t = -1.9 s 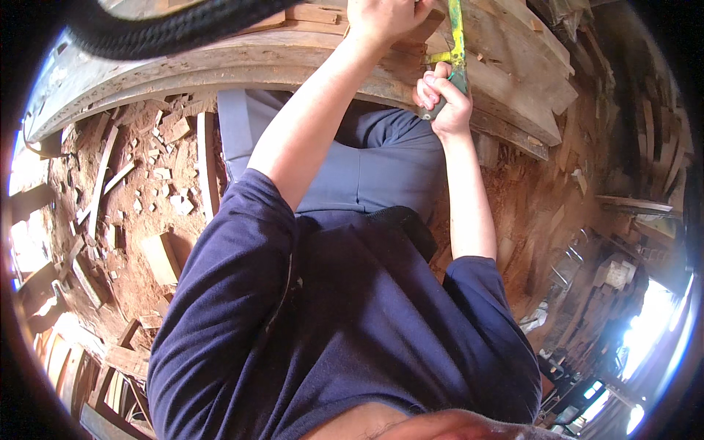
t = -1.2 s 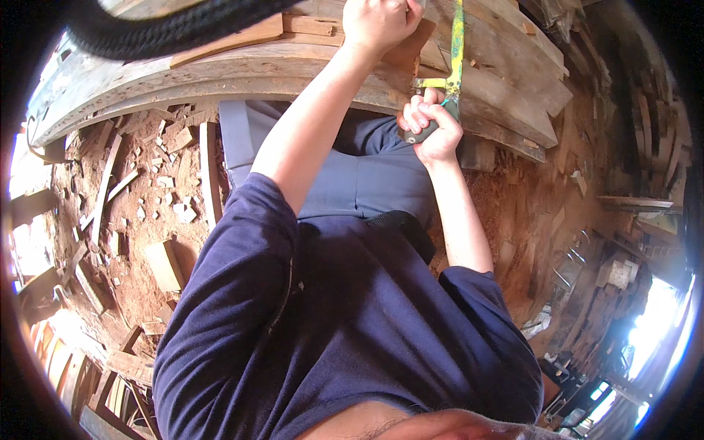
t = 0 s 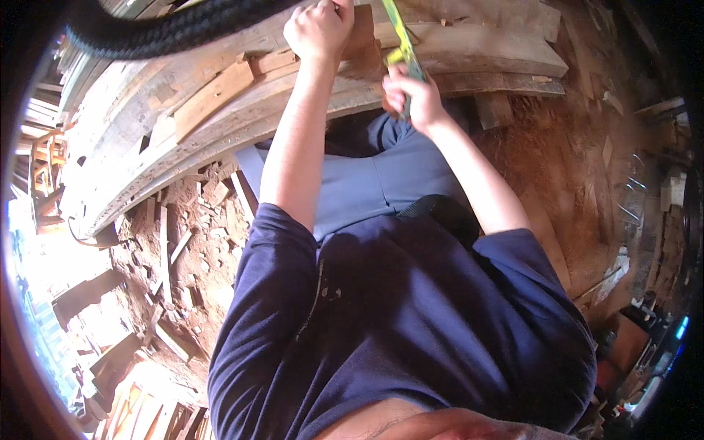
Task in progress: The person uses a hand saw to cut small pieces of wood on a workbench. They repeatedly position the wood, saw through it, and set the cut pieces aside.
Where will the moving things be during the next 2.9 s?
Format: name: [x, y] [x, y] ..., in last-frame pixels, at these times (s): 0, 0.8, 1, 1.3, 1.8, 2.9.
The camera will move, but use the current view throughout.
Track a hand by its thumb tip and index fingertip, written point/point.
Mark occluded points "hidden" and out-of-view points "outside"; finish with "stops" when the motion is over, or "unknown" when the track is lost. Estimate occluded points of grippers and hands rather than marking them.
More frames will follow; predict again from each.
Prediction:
yellow-green hacksaw: [400, 33] [400, 27] [414, 42] [402, 25] [397, 45] [431, 29]
short notched wooden block: [359, 38] [356, 37] [355, 35] [355, 37] [354, 33] [341, 63]
left hand: outside/[329, 14] outside/[324, 13] outside/[324, 13] outside/[323, 13] outside/[321, 12] [344, 74]/[337, 63]
right hand: [389, 80]/[407, 88] [393, 78]/[411, 88] [404, 102]/[417, 111] [394, 75]/[410, 85] [387, 121]/[406, 127] [417, 25]/[438, 30]

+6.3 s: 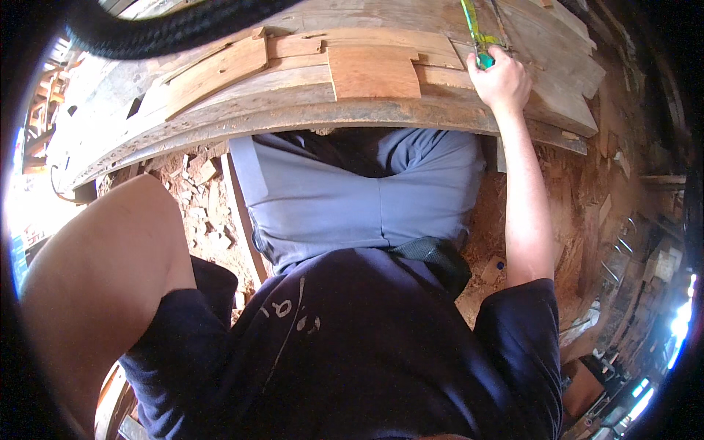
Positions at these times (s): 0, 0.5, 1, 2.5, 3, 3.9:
yellow-green hacksaw: [473, 22] [465, 13] [461, 9] [465, 13] [465, 14] [467, 19]

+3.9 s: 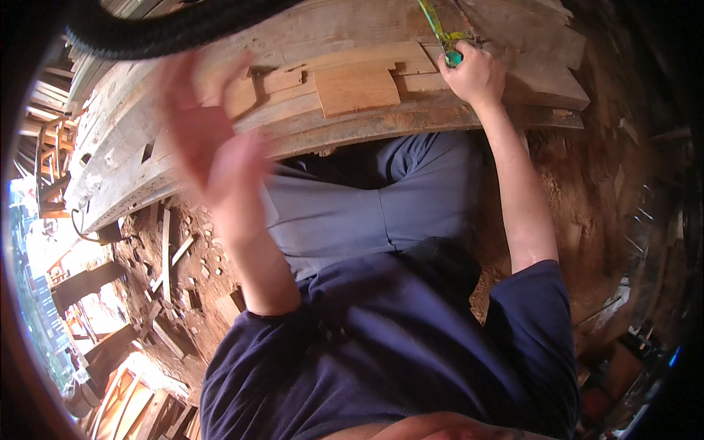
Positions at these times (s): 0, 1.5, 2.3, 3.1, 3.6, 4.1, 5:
yellow-green hacksaw: [433, 20] [435, 18] [446, 39] [445, 38] [432, 15] [409, 17] [422, 54]
short notched wooden block: [356, 89] [356, 89] [353, 68] [369, 62] [378, 56] [381, 60] [388, 56]
left hand: [263, 111]/[177, 44] [236, 438]/[191, 432] [349, 82]/[329, 64] [388, 29]/[361, 38] [385, 16]/[358, 36] [388, 17]/[372, 36] [389, 10]/[374, 33]
right hand: [444, 58]/[455, 52] [444, 56]/[459, 56] [444, 57]/[456, 48] [444, 58]/[456, 50] [444, 55]/[459, 56] [432, 81]/[438, 94] [421, 149]/[432, 163]

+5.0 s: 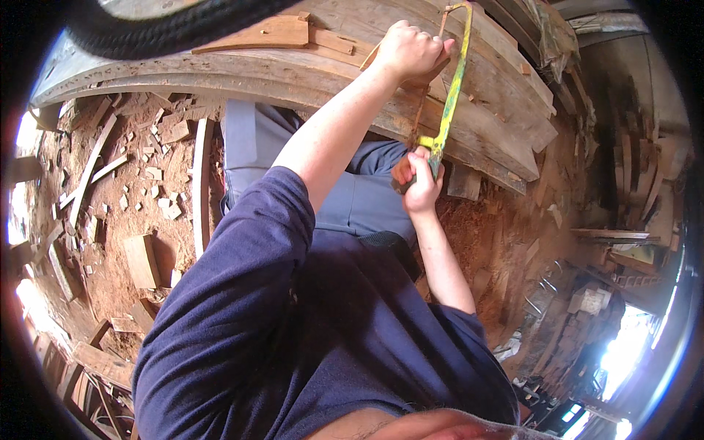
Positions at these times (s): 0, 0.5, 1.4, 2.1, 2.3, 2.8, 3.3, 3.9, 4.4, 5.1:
yellow-green hacksaw: [455, 88] [478, 56] [467, 61] [455, 88] [453, 85] [447, 85] [446, 93] [447, 96] [448, 96] [454, 92]
short notched wooden block: [424, 75] [422, 79] [422, 75] [417, 68] [415, 68] [414, 67] [410, 65] [416, 65] stops
left hand: [449, 45]/[424, 52] [451, 52]/[425, 59] [453, 49]/[426, 54] [437, 53]/[426, 44] [425, 62]/[424, 45] [420, 69]/[428, 45] [413, 64]/[425, 42] [421, 63]/[425, 39] stops
right hand: [416, 154]/[418, 169] [444, 101]/[448, 117] [431, 106]/[435, 119] [415, 146]/[419, 159] [411, 146]/[415, 160] [405, 145]/[407, 157] [406, 147]/[409, 160] [408, 147]/[410, 161] [409, 148]/[413, 160] [432, 137]/[433, 149]

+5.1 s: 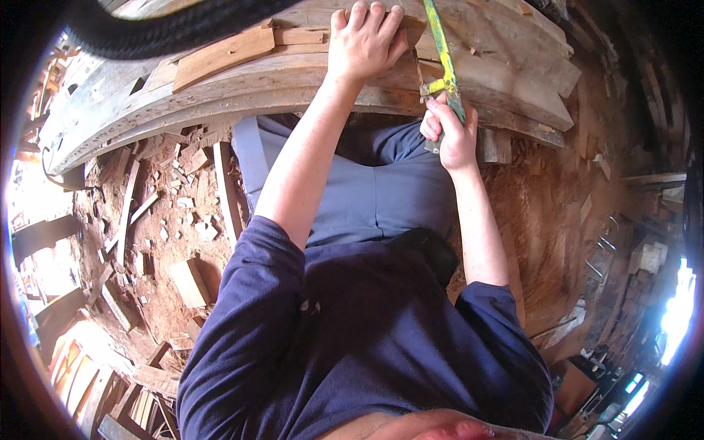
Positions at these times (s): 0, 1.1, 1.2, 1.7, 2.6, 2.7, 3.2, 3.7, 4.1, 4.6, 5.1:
yellow-green hacksaw: [441, 46] [448, 50] [446, 47] [441, 53] [446, 30] [443, 32] [441, 32] [436, 36] [425, 38] [425, 60] [441, 69]
left hand: [400, 31]/[398, 7] [415, 39]/[398, 12] [414, 36]/[395, 9] [412, 36]/[394, 8] [407, 34]/[392, 11] [407, 33]/[392, 11] [404, 35]/[387, 9] stops
right hand: [434, 101]/[439, 115] [422, 103]/[433, 119] [425, 102]/[436, 119] [422, 110]/[430, 121] [420, 78]/[430, 96] [415, 83]/[425, 99] [408, 84]/[418, 98] [405, 88]/[417, 102] [405, 98]/[414, 112] [398, 138]/[411, 154] [425, 160]/[435, 177]

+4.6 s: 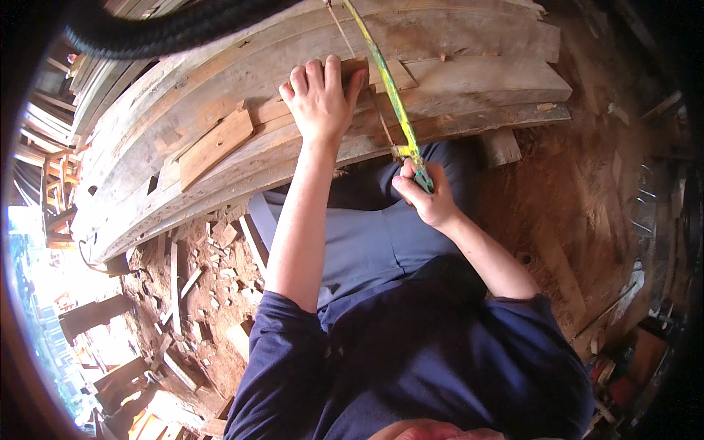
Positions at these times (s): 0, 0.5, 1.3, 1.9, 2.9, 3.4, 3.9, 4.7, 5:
yellow-green hacksaw: [392, 93] [408, 100] [390, 65] [393, 63] [380, 53] [381, 50] [383, 50] [383, 58] [378, 55]
left hand: [360, 73]/[332, 61] [361, 75]/[334, 60] [362, 75]/[337, 62] [364, 74]/[338, 64] [352, 67]/[341, 44] [353, 68]/[342, 44] [352, 69]/[336, 47] stops
right hand: [392, 182]/[410, 191] [420, 197]/[436, 210] [380, 142]/[394, 149] [387, 138]/[404, 149] [380, 127]/[398, 140] [379, 131]/[397, 143] [383, 132]/[397, 145] [380, 145]/[397, 157] [374, 136]/[387, 146]

